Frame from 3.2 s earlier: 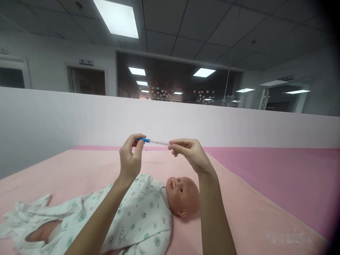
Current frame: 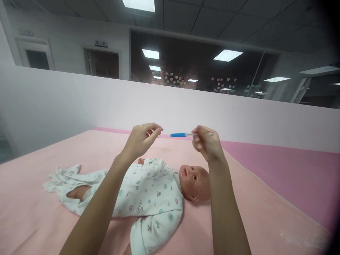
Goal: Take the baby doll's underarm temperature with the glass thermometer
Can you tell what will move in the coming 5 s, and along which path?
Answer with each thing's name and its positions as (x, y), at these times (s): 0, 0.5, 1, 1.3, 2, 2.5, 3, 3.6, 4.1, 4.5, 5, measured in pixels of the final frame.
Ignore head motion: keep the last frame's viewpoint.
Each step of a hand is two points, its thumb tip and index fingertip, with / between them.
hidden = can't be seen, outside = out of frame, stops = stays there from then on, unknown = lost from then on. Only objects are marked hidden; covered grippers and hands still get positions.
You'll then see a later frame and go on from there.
glass thermometer with blue tip: (192, 134) (181, 147) (177, 147) (177, 146) (191, 144) (184, 147) (195, 140) (223, 211) (225, 214) stops
left hand: (161, 129)/(165, 133) (161, 132)/(164, 137) (161, 132)/(161, 137) (162, 134)/(162, 139) (162, 136)/(161, 141) (159, 134)/(159, 138) (161, 137)/(162, 142) (174, 178)/(172, 181) (167, 176)/(169, 180) (164, 177)/(168, 179) (164, 179)/(169, 179)
right hand: (200, 127)/(192, 136) (180, 141)/(184, 147) (178, 139)/(175, 146) (177, 142)/(175, 146) (185, 140)/(183, 146) (182, 140)/(180, 145) (196, 136)/(193, 138) (225, 211)/(222, 212) (172, 166)/(168, 169) (168, 182)/(161, 171) (169, 183)/(159, 174)

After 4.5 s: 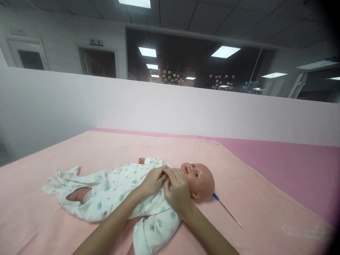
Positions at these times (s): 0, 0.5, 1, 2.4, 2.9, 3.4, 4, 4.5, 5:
white patterned baby onesie: (136, 190) (137, 189) (137, 189) (132, 190) (132, 190) (132, 190) (134, 196) stops
left hand: (166, 175)/(169, 177) (165, 178)/(170, 178) (164, 178)/(170, 177) (169, 177)/(175, 171) (168, 177)/(176, 171) (169, 177)/(177, 172) (170, 178)/(172, 173) (158, 181)/(160, 177) (156, 185)/(163, 179)
right hand: (170, 180)/(162, 169) (171, 182)/(160, 173) (171, 181)/(160, 174) (173, 177)/(167, 173) (174, 176)/(168, 173) (175, 177)/(168, 173) (175, 177)/(168, 174) (163, 184)/(158, 184) (161, 183)/(158, 185)

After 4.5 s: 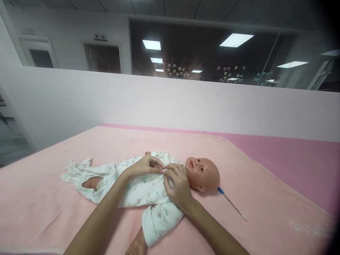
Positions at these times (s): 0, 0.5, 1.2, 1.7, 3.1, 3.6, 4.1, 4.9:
left hand: (164, 173)/(165, 170) (162, 177)/(168, 172) (161, 173)/(164, 174) (161, 172)/(163, 174) (165, 170)/(165, 175) (158, 178)/(158, 174) (146, 182)/(148, 179) (146, 179)/(147, 177)

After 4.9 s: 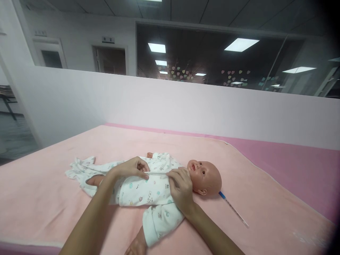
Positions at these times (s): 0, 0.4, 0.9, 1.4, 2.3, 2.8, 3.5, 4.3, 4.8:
glass thermometer with blue tip: (234, 209) (234, 209) (234, 209) (234, 209) (234, 209) (234, 209) (233, 205) (183, 154) (179, 159)
left hand: (148, 179)/(149, 177) (150, 173)/(150, 173) (151, 170)/(149, 176) (153, 168)/(145, 174) (151, 171)/(147, 176) (165, 160)/(163, 165) (177, 173)/(182, 168) (169, 153)/(172, 155) (173, 153)/(172, 157)
right hand: (173, 176)/(166, 177) (173, 176)/(167, 177) (173, 176)/(166, 177) (175, 174)/(170, 172) (175, 175)/(170, 173) (203, 165)/(200, 161) (239, 202)/(236, 207) (188, 155)/(189, 157) (178, 159)/(175, 153)

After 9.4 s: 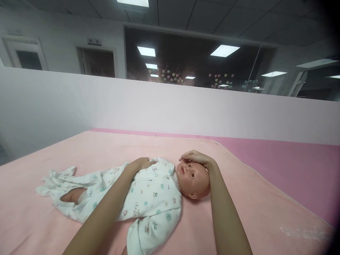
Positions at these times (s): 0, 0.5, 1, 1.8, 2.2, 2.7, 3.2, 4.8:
left hand: (155, 161)/(150, 164) (155, 161)/(150, 164) (155, 161)/(150, 163) (155, 161)/(150, 164) (155, 161)/(150, 163) (161, 160)/(160, 159) (171, 176)/(169, 174) (165, 151)/(167, 153)
right hand: (182, 156)/(180, 161) (182, 156)/(181, 161) (182, 158)/(185, 165) (181, 159)/(185, 165) (181, 159)/(180, 162) (180, 153)/(179, 154) (178, 150)/(176, 151) (157, 168)/(152, 163)

